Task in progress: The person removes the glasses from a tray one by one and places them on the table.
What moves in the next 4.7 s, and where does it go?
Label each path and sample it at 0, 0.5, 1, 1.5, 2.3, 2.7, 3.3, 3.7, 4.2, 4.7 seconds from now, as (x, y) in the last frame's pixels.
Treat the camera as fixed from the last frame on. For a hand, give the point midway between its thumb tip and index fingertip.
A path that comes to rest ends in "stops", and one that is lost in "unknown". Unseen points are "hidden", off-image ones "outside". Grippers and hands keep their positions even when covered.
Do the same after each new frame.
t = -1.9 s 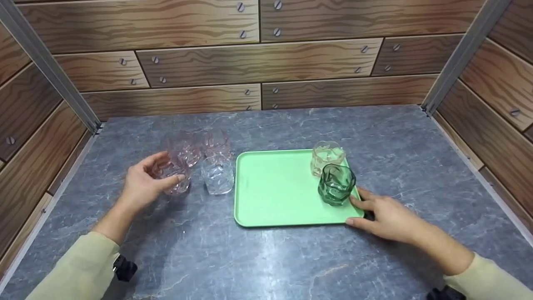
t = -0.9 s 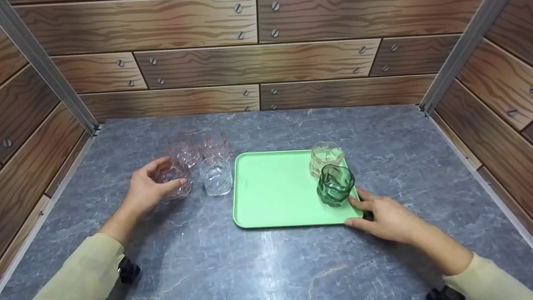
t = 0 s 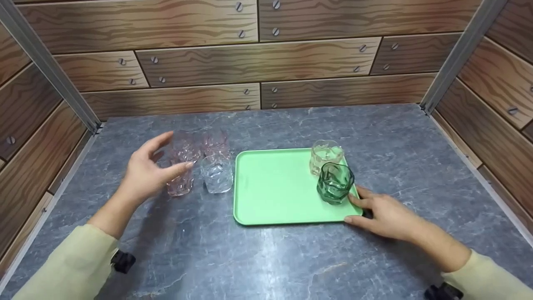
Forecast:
dark smoky green glass: (335, 183) (335, 183) (335, 183) (336, 183) (335, 185) (333, 187) (325, 185) (295, 174) (244, 175) (215, 191)
left hand: (195, 153) (268, 146) (327, 172) (342, 178) (344, 180) (342, 183) (336, 181) (306, 172) (256, 173) (227, 187)

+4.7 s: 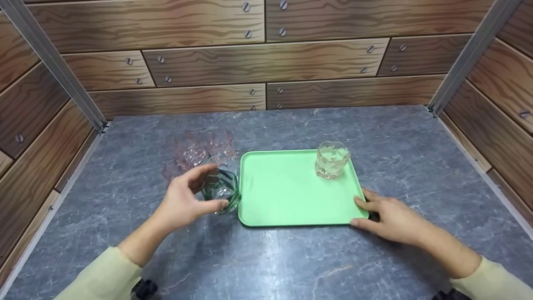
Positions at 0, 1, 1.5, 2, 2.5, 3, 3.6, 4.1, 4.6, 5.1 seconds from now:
dark smoky green glass: (221, 192) (216, 207) stops
left hand: (232, 187) (227, 203) (227, 201) (226, 201) (219, 187) (273, 149) (350, 134) (347, 148) (346, 155) (345, 155)

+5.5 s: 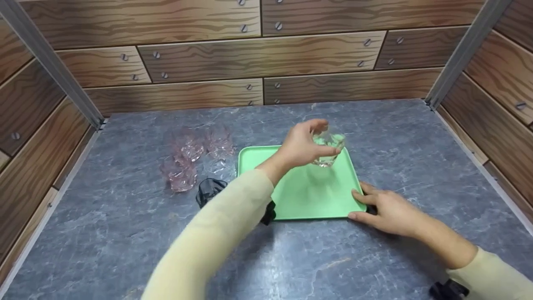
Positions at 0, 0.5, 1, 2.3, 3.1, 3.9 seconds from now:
pale pink glass: (327, 148) (292, 131) (235, 145) (166, 199) (170, 208) (170, 206)
left hand: (340, 140) (306, 126) (250, 137) (181, 190) (186, 200) (186, 200)

